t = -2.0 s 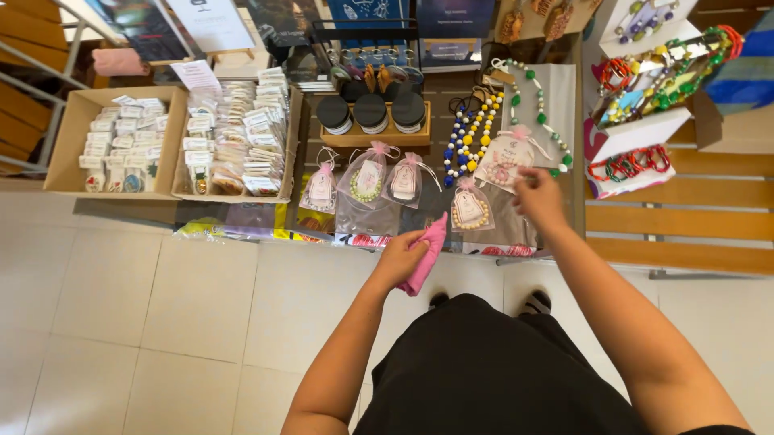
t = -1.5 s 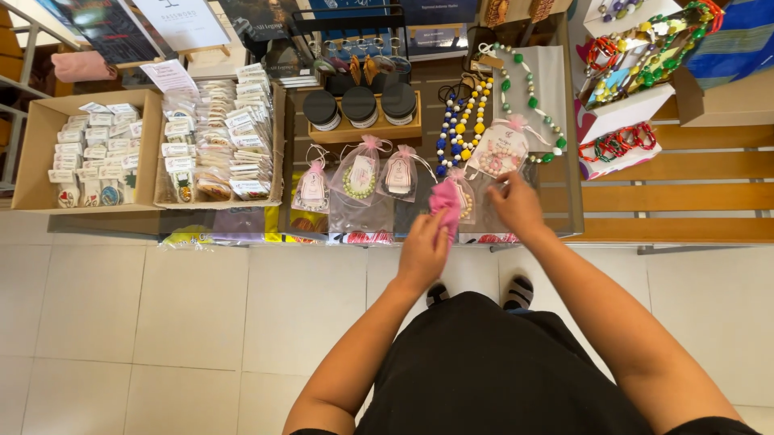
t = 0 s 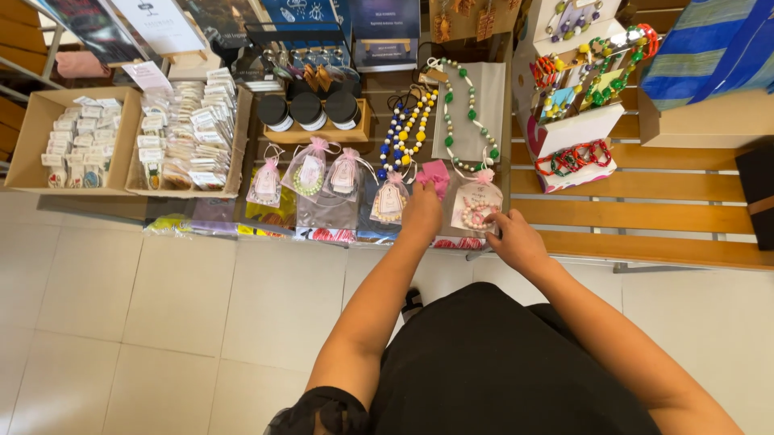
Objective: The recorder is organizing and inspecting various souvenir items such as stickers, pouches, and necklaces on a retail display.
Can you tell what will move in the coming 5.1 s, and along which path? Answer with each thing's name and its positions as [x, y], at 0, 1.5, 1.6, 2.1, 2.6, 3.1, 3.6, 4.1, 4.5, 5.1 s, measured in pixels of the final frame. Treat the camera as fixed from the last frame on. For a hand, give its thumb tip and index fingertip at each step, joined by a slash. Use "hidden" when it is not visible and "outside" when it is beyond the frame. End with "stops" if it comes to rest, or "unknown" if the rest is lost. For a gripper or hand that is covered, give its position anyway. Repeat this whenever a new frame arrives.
pink cleaning cloth: [433, 178] [357, 191] [358, 188] [368, 222] [399, 223] [425, 214] [510, 189] [505, 207] [464, 235] [332, 207]
large sheer pouch with pink bracelet: [476, 205] [433, 188] [433, 188] [433, 188] [449, 192] stops
sheer pouch with peach bracelet: [391, 201] [400, 193] [403, 191] [406, 184] stops
left hand: [432, 200]/[431, 187] [362, 212]/[361, 196] [362, 212]/[362, 194] [367, 244]/[372, 229] [386, 239]/[391, 228] [422, 210]/[426, 198] [500, 217]/[507, 203] [488, 231]/[499, 216] [452, 247]/[465, 236] [322, 223]/[328, 210]
right hand: [488, 235]/[490, 223] [392, 217]/[388, 199] [392, 216]/[388, 197] [404, 208]/[401, 196] [437, 221]/[433, 205] [446, 238]/[446, 213] [471, 260]/[467, 249] [511, 263]/[501, 256] [478, 235]/[469, 217] [352, 183]/[354, 173]

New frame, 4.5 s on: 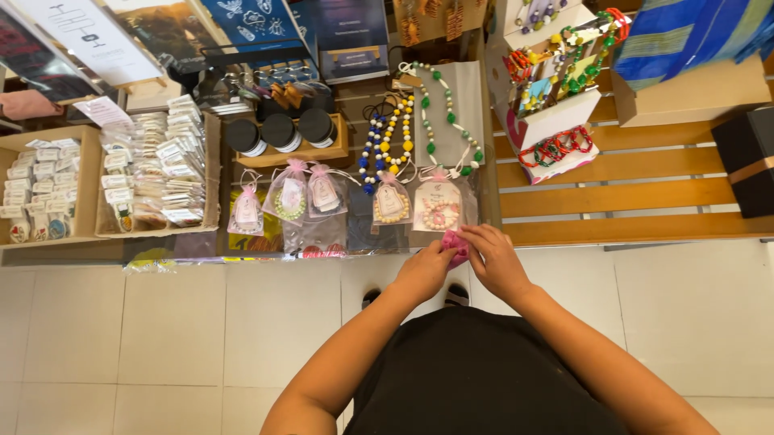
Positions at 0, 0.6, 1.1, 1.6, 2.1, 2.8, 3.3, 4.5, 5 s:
pink cleaning cloth: [455, 248] [316, 232] [245, 244] [266, 221] [267, 240] [241, 218] [223, 230] [205, 190] [236, 233]
sheer pouch with dark bracelet: [323, 191] [323, 191] [322, 190] [338, 201] [333, 210] [337, 179] [313, 179] [321, 175] [321, 175]
left hand: [444, 262]/[455, 248] [307, 251]/[312, 236] [240, 233]/[248, 221] [261, 226]/[271, 210] [267, 224]/[283, 217] [232, 206]/[244, 196] [211, 214]/[226, 208] [198, 206]/[203, 187] [236, 215]/[250, 203]
right hand: [469, 249]/[459, 232] [334, 207]/[334, 196] [307, 193]/[317, 192] [314, 208]/[317, 213] [305, 215]/[311, 208] [321, 184]/[330, 168] [295, 191]/[297, 160] [276, 185]/[283, 179] [286, 186]/[283, 180]

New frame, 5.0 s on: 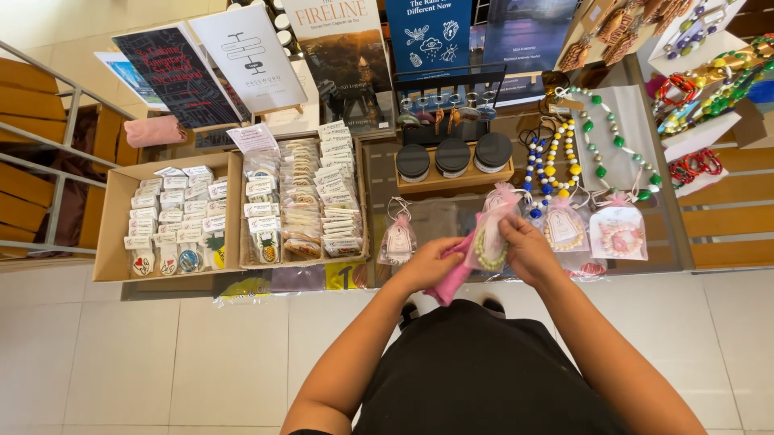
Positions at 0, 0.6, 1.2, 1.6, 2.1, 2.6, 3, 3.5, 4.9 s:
pink cleaning cloth: [455, 273] [444, 205] [429, 225] [428, 269] [362, 291] [357, 286] [366, 273] [395, 260] [398, 214]
sheer pouch with green bracelet: [491, 238] [497, 245] [482, 240] [459, 228] [446, 233] [446, 226] stops
small sheer pouch with pale bracelet: [398, 239] [398, 239] [398, 239] [398, 239] [398, 239] [397, 243] [417, 241] [446, 228] [462, 247]
left hand: [459, 254]/[465, 240] [450, 227]/[449, 208] [435, 252]/[434, 228] [425, 285]/[430, 272] [362, 280]/[368, 263] [355, 274]/[354, 257] [362, 261]/[362, 246] [396, 257]/[396, 237] [411, 236]/[406, 216]
right hand: [504, 222]/[495, 215] [514, 227]/[506, 221] [493, 226]/[488, 222] [464, 212]/[461, 206] [453, 222]/[466, 196] [393, 241]/[405, 232] [418, 233]/[417, 231] [453, 221]/[455, 219] [474, 240]/[475, 238]

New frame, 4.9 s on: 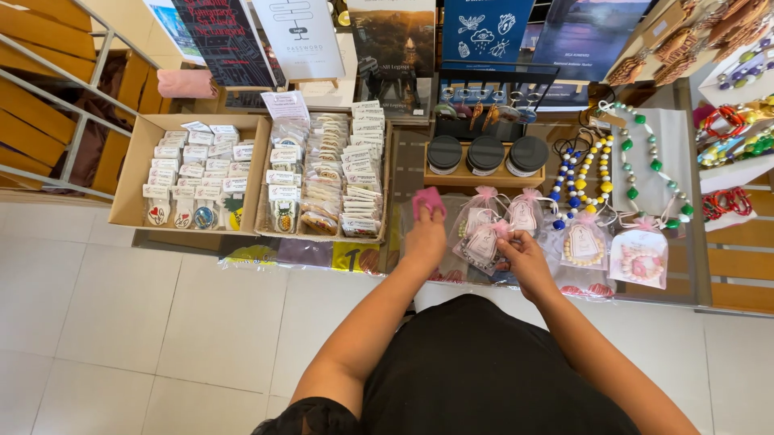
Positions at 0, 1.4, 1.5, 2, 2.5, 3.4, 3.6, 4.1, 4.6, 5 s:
pink cleaning cloth: [427, 202] [354, 278] [355, 278] [392, 229] [398, 168] [391, 236] [386, 245] [341, 271] [330, 276] [358, 278]
small sheer pouch with pale bracelet: [483, 245] [417, 231] [423, 225] stops
left hand: [437, 226]/[435, 205] [348, 274]/[360, 264] [353, 271]/[365, 260] [386, 214]/[392, 197] [406, 188]/[406, 184] [385, 268]/[391, 246] [370, 275]/[384, 256] [327, 280]/[344, 272] [328, 281]/[340, 274] [344, 286]/[360, 277]
right hand: [501, 241]/[502, 239] [423, 232]/[431, 219] [423, 230]/[431, 216] [422, 241]/[419, 226] [428, 235]/[425, 216] [430, 240]/[424, 228] [402, 251]/[395, 243] [364, 263]/[362, 259] [358, 262]/[365, 251] [363, 259]/[364, 255]

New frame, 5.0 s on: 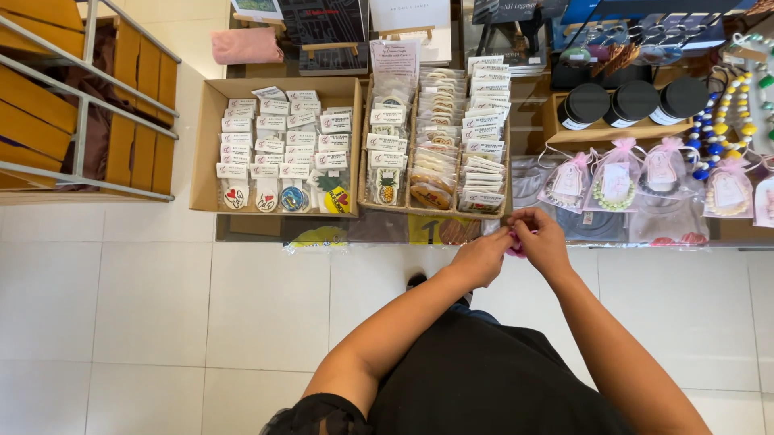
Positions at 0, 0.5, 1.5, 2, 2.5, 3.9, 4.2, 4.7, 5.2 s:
pink cleaning cloth: [514, 242] [442, 220] [412, 227] [320, 235] [303, 246] [346, 235] [394, 228] [502, 241] [607, 272]
left hand: [498, 252]/[515, 240] [424, 238]/[431, 224] [399, 243]/[404, 228] [308, 249]/[314, 231] [291, 247]/[301, 231] [333, 247]/[344, 230] [378, 239]/[389, 225] [489, 242]/[502, 228] [621, 247]/[628, 250]
right hand: [518, 221]/[514, 216] [503, 217]/[503, 211] [476, 228]/[479, 223] [395, 237]/[390, 232] [320, 221]/[323, 199] [380, 242]/[381, 227] [423, 252]/[423, 240] [530, 268]/[528, 255] [657, 285]/[626, 269]

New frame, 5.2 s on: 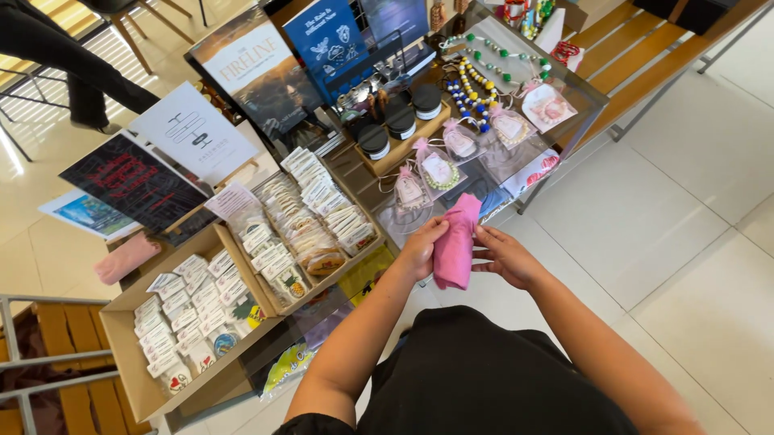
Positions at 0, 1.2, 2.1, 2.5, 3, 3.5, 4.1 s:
pink cleaning cloth: [456, 244] [442, 183] [501, 127] [512, 139] [460, 187] [419, 213] [426, 220]
left hand: [447, 223]/[456, 220] [445, 168]/[432, 162] [502, 135]/[497, 114] [510, 155]/[509, 137] [462, 201]/[466, 179] [419, 226]/[421, 206] [430, 234]/[434, 212]
right hand: [481, 228]/[468, 232] [444, 193]/[449, 164] [528, 137]/[517, 138] [524, 142]/[512, 142] [486, 173]/[474, 178] [428, 190]/[418, 191] [432, 174]/[426, 163]

